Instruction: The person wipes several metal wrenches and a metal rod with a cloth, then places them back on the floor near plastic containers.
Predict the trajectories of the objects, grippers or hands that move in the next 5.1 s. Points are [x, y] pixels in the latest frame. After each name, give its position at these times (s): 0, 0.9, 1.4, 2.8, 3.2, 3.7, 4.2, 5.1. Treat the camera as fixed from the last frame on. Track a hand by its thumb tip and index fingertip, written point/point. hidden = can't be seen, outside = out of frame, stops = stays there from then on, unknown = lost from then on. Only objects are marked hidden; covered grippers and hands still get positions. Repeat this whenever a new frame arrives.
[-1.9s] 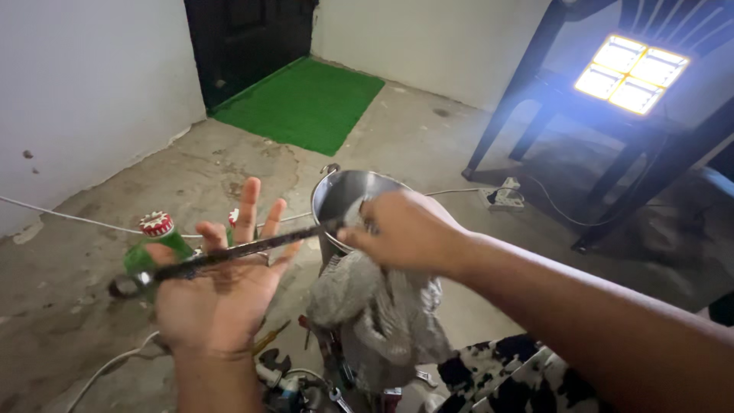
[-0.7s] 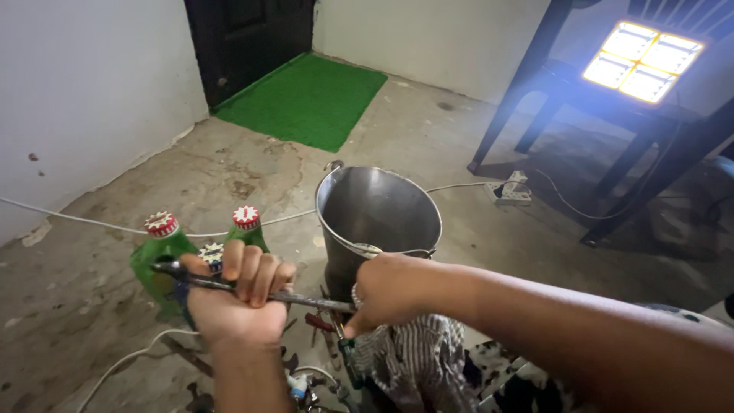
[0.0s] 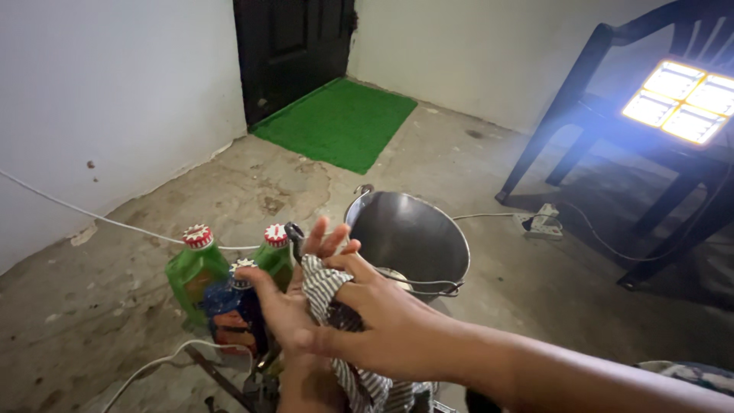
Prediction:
offset ring wrench: [321, 287] [345, 281] [352, 217] [320, 247] [341, 244] [303, 243] [294, 227] [214, 262]
striped cloth: [356, 356] [379, 332] [371, 317] [350, 310] [364, 294] [354, 310] [374, 297] [305, 369]
left hand: [236, 272]/[324, 225] [345, 232]/[368, 232] [339, 219]/[347, 212] [230, 209]/[257, 196] [298, 215]/[317, 205] [198, 220]/[237, 197] [327, 226]/[297, 197] [202, 261]/[221, 240]
right hand: [308, 345]/[328, 308] [369, 294]/[357, 292] [358, 259]/[353, 250] [372, 281]/[373, 283] [367, 273]/[375, 265] [372, 272]/[382, 274] [375, 251]/[372, 244] [268, 342]/[300, 333]

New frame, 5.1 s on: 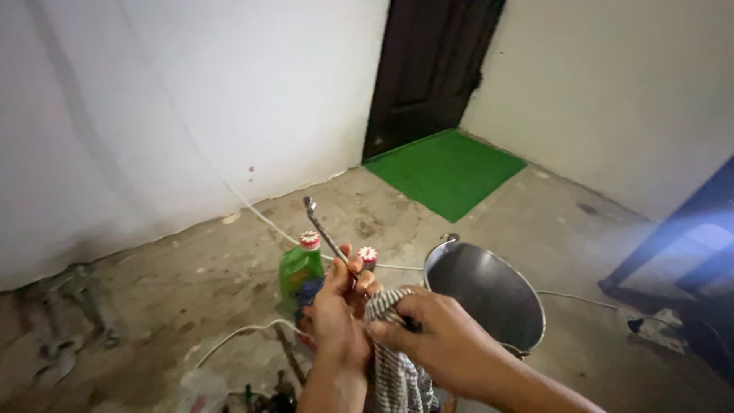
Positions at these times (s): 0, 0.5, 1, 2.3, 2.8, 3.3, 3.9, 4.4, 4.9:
offset ring wrench: [346, 262] [303, 270] [314, 288] [340, 273] [349, 279] [349, 285] [358, 276] [352, 269] [348, 261]
striped cloth: [396, 361] [346, 367] [354, 376] [380, 371] [385, 369] [387, 372] [394, 376] [397, 367] [399, 366]
left hand: [335, 259]/[349, 248] [308, 270]/[305, 260] [321, 284]/[321, 273] [339, 269]/[342, 254] [351, 279]/[353, 265] [350, 281]/[353, 266] [360, 272]/[362, 256] [341, 263]/[354, 250] [337, 256]/[352, 238]
right hand: [376, 329]/[396, 334] [319, 337]/[328, 329] [321, 330]/[345, 339] [362, 349]/[376, 335] [359, 354]/[376, 328] [362, 355]/[378, 328] [362, 363]/[399, 334] [382, 338]/[398, 348] [377, 343]/[402, 346]

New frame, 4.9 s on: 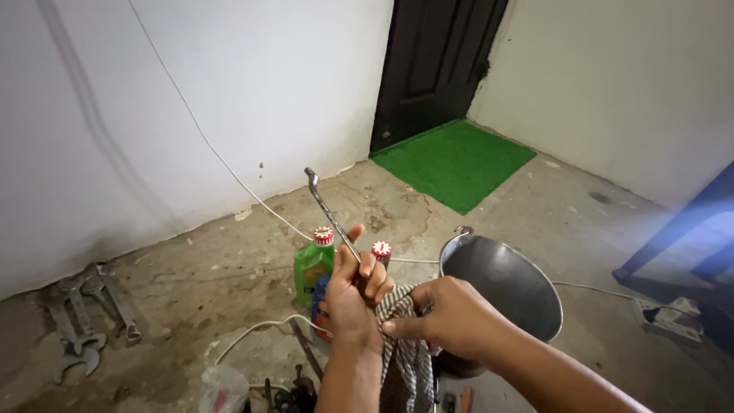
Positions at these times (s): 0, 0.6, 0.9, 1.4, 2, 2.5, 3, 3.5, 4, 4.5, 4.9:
offset ring wrench: [354, 251] [363, 258] [363, 258] [364, 255] [373, 239] [315, 240] [360, 230] [393, 243] [385, 244] [397, 239] [413, 240]
striped cloth: [407, 353] [411, 359] [416, 361] [413, 346] [440, 320] [419, 348] [430, 357] [446, 372] [447, 380] stops
left hand: [344, 247]/[358, 229] [349, 250]/[365, 231] [349, 249]/[365, 233] [350, 246]/[366, 229] [371, 247]/[384, 232] [311, 241]/[318, 228] [358, 237]/[373, 231] [388, 245]/[402, 246] [377, 248]/[395, 247] [394, 247]/[410, 246] [414, 250]/[429, 249]
right hand: [385, 331]/[410, 334] [400, 336]/[416, 338] [401, 336]/[421, 336] [434, 304]/[431, 298] [466, 245]/[436, 250] [431, 282]/[420, 288] [415, 317]/[410, 303] [431, 332]/[427, 318] [442, 326]/[439, 309] [451, 332]/[452, 323] [448, 341]/[450, 356]

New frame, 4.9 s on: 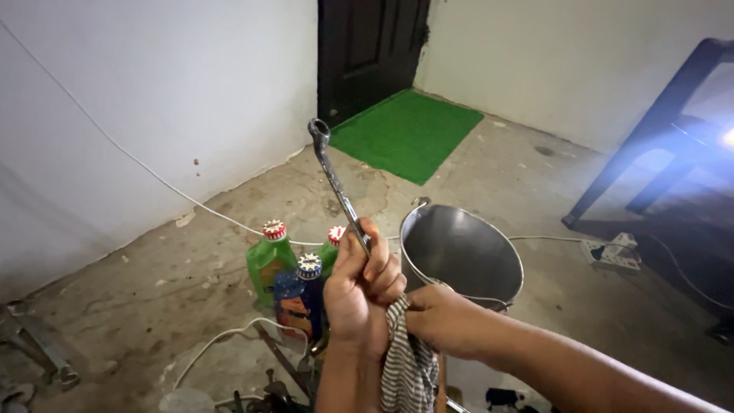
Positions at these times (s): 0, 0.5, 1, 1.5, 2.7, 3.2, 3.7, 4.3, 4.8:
offset ring wrench: [356, 224] [369, 223] [369, 226] [311, 267] [83, 170] [54, 308] [71, 321] [51, 344] [43, 341]
striped cloth: [409, 361] [414, 373] [423, 378] [417, 372] [222, 268] [211, 277] [213, 282] [201, 276] [204, 277]
left hand: [355, 234]/[370, 231] [365, 233]/[387, 233] [369, 235]/[390, 235] [309, 270]/[323, 265] [48, 162]/[46, 171] [14, 294]/[26, 299] [45, 304]/[46, 312] [64, 328]/[44, 314] [42, 336]/[34, 323]
right hand: [408, 321]/[412, 336] [413, 328]/[423, 328] [419, 329]/[425, 327] [424, 312]/[425, 304] [228, 199]/[242, 191] [222, 266]/[247, 222] [243, 274]/[246, 235] [226, 258]/[234, 228] [228, 259]/[240, 223]

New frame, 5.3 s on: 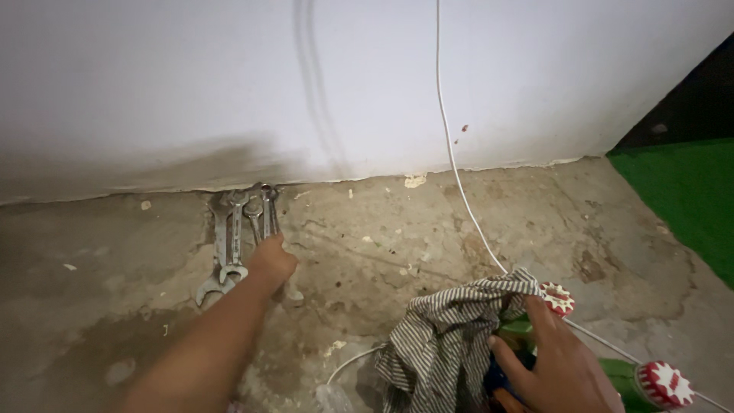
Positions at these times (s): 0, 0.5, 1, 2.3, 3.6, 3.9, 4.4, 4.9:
offset ring wrench: [276, 234] [276, 226] [271, 248] stops
striped cloth: [447, 338] [440, 335] [439, 338] outside hidden hidden hidden hidden
left hand: [286, 257]/[283, 240] [287, 261]/[284, 233] [290, 282]/[284, 246] outside unknown
right hand: [495, 340]/[526, 303] [489, 342]/[525, 291] [485, 345]/[519, 293] outside unknown

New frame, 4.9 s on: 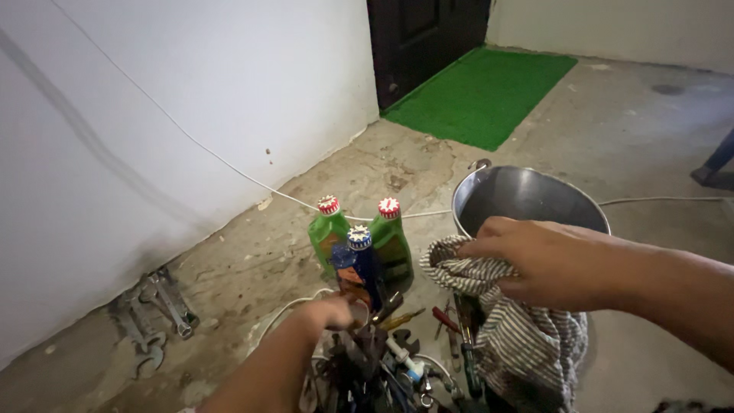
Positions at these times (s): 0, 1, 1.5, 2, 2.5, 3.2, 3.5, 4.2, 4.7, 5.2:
striped cloth: [516, 327] [520, 305] [510, 318] [523, 339] [519, 343] [509, 336] [506, 329] [502, 329] stops
left hand: [358, 328]/[353, 313] [362, 320]/[367, 313] [354, 336]/[350, 329] [347, 342]/[337, 332] [356, 346]/[337, 330] [358, 341]/[338, 329] [360, 343]/[338, 329] [362, 342]/[339, 327] [361, 342]/[337, 328] [358, 325]/[339, 330]
right hand: [499, 292]/[450, 254] [502, 283]/[468, 241] [494, 294]/[454, 248] [525, 318]/[474, 267] [507, 324]/[464, 267] [494, 318]/[451, 266] [493, 316]/[450, 267] [489, 317]/[450, 267] stops

